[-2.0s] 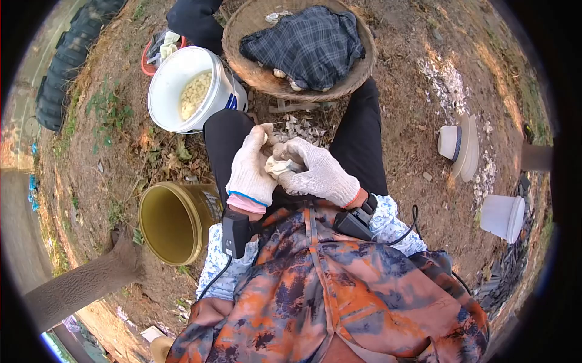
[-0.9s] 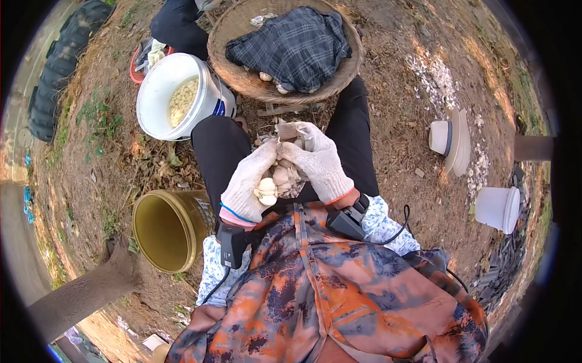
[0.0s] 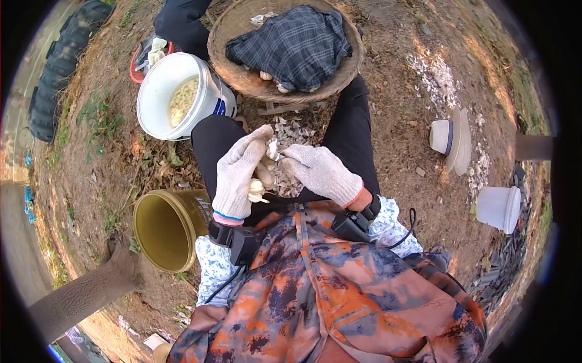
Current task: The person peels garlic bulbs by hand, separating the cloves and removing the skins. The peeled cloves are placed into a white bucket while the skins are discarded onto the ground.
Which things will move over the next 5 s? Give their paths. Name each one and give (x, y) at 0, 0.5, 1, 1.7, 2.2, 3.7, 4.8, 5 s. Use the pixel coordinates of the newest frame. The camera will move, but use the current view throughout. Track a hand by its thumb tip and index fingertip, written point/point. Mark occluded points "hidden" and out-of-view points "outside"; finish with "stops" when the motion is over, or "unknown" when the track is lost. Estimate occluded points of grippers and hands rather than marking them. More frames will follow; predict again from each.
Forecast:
garlic bulb: (256, 191) (261, 192) (270, 193) (264, 169) (268, 190) (258, 195) (247, 195) (250, 194)
small metal peeling knife: (281, 157) (296, 138) (289, 144) (276, 166) (302, 140) (277, 166) (272, 167) (272, 169)
left hand: (263, 143)/(271, 138) (267, 148)/(273, 143) (276, 146)/(282, 151) (249, 138)/(264, 134) (270, 149)/(278, 158) (264, 154)/(272, 161) (258, 154)/(271, 154) (260, 155)/(270, 156)
right hand: (286, 166)/(282, 152) (283, 150)/(283, 156) (285, 152)/(282, 144) (264, 185)/(266, 161) (281, 150)/(271, 145) (279, 175)/(279, 167) (278, 174)/(275, 169) (275, 174)/(277, 171)

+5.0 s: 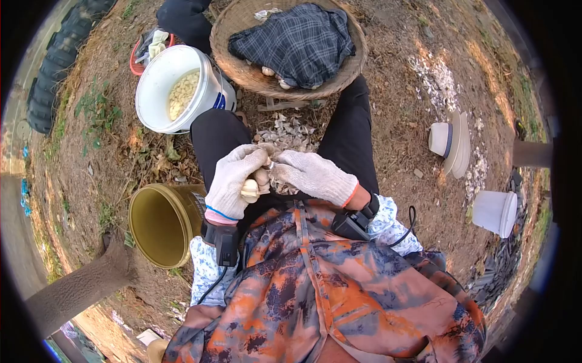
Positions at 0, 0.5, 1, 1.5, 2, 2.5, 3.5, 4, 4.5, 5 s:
garlic bulb: (250, 190) (248, 193) (253, 194) (265, 187) (256, 189) (261, 162) (266, 184) stops
small metal peeling knife: (273, 165) (278, 162) (289, 147) (304, 138) (301, 139) (281, 161) (301, 134) (281, 154) (283, 150) (298, 137)
left hand: (262, 150)/(272, 152) (260, 152)/(277, 152) (259, 151)/(268, 146) (265, 142)/(281, 140) (263, 147)/(279, 145) (248, 128)/(260, 131) (274, 142)/(289, 146) (263, 140)/(276, 146) (271, 145)/(282, 142) (271, 139)/(277, 135)
right hand: (277, 170)/(278, 167) (282, 172)/(277, 162) (282, 160)/(283, 165) (287, 150)/(283, 148) (296, 147)/(284, 147) (268, 176)/(271, 146) (288, 138)/(282, 124) (281, 161)/(283, 155) (287, 161)/(284, 151) (280, 147)/(281, 151)

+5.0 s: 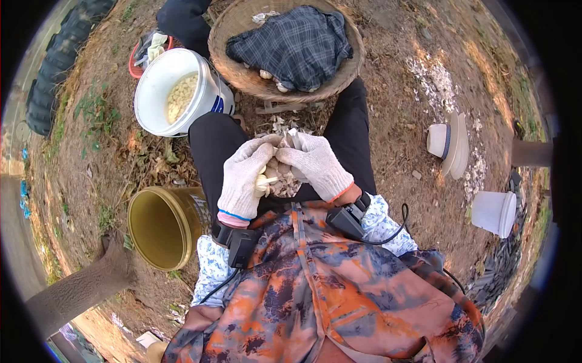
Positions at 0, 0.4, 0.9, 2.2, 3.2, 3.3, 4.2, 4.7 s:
garlic bulb: (262, 184) (265, 186) (265, 188) (258, 187) (266, 163) (263, 166) (270, 187) (257, 183)
small metal peeling knife: (295, 140) (285, 146) (289, 144) (298, 137) (285, 164) (283, 170) (302, 136) (277, 157)
left hand: (268, 143)/(274, 138) (268, 147)/(276, 147) (271, 147)/(280, 148) (262, 148)/(275, 146) (250, 135)/(259, 140) (248, 137)/(259, 144) (274, 146)/(287, 140) (253, 144)/(269, 145)
right hand: (277, 150)/(277, 154) (283, 153)/(283, 151) (281, 154)/(277, 155) (295, 148)/(293, 153) (272, 176)/(271, 153) (271, 182)/(269, 158) (291, 142)/(285, 150) (275, 166)/(278, 156)

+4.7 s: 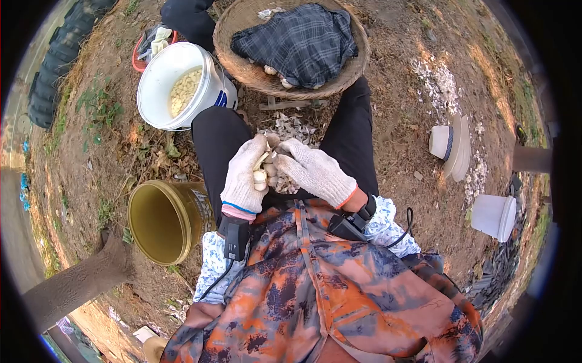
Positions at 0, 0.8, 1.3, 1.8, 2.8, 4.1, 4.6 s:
garlic bulb: (260, 178) (254, 178) (265, 181) (269, 184) (267, 167) (261, 175) (259, 180)
small metal peeling knife: (281, 152) (279, 156) (301, 138) (296, 142) (282, 171) (292, 140) (282, 159)
left hand: (257, 138)/(273, 140) (263, 144)/(275, 143) (267, 140)/(273, 137) (280, 149)/(286, 149) (256, 136)/(272, 141) (265, 139)/(280, 141) (266, 147)/(278, 156)
right hand: (278, 161)/(282, 152) (281, 167)/(277, 158) (285, 152)/(286, 156) (287, 153)/(285, 155) (272, 182)/(270, 157) (294, 145)/(295, 135) (286, 168)/(283, 159)

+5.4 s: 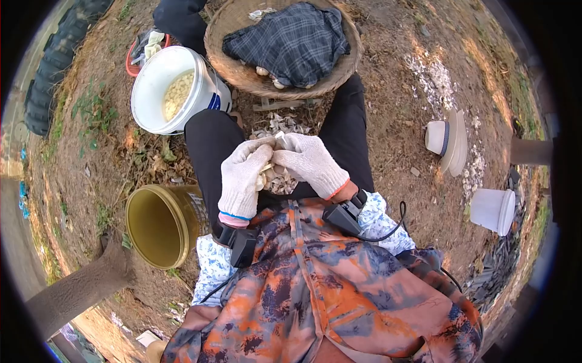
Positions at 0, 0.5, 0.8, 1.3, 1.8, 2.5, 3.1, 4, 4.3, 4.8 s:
garlic bulb: (262, 179) (265, 181) (256, 179) (265, 155) (299, 138) (269, 147) (272, 156) (269, 160) (258, 165) (269, 158)
small metal peeling knife: (282, 140) (283, 143) (296, 136) (278, 158) (313, 127) (300, 133) (304, 130) (302, 130) (313, 126) (292, 144)
left hand: (267, 146)/(272, 141) (267, 147)/(275, 147) (259, 148)/(271, 145) (245, 134)/(260, 130) (160, 97)/(187, 87) (259, 132)/(276, 133) (261, 139)/(277, 138) (264, 145)/(272, 147) (257, 143)/(268, 140) (279, 160)/(278, 149)
right hand: (275, 155)/(275, 155) (278, 152)/(282, 151) (281, 151)/(278, 153) (268, 167)/(269, 143) (306, 135)/(295, 130) (282, 147)/(282, 143) (289, 134)/(284, 146) (285, 146)/(280, 145) (295, 140)/(283, 135) (286, 152)/(278, 134)

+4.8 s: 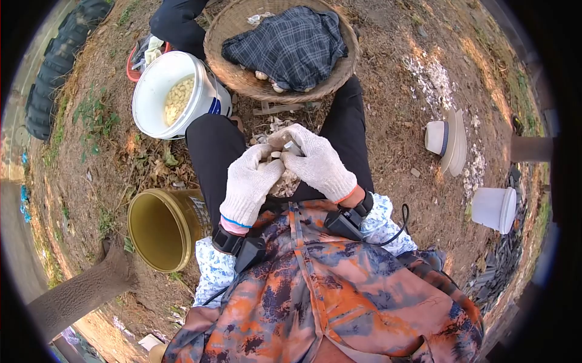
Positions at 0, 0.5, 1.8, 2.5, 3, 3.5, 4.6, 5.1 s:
small metal peeling knife: (291, 147) (301, 142) (285, 163) (295, 147) (278, 152) (294, 149) (297, 142) (299, 136)
left hand: (279, 163)/(278, 152) (279, 156)/(284, 154) (267, 145)/(272, 153) (263, 140)/(272, 147) (253, 143)/(261, 151) (262, 148)/(272, 154) (263, 148)/(276, 143) (267, 151)/(275, 145)
right hand: (286, 155)/(277, 137) (291, 159)/(286, 150) (277, 164)/(283, 155) (279, 157)/(281, 154) (267, 167)/(275, 148) (278, 161)/(283, 144) (284, 147)/(281, 141) (286, 146)/(284, 150)

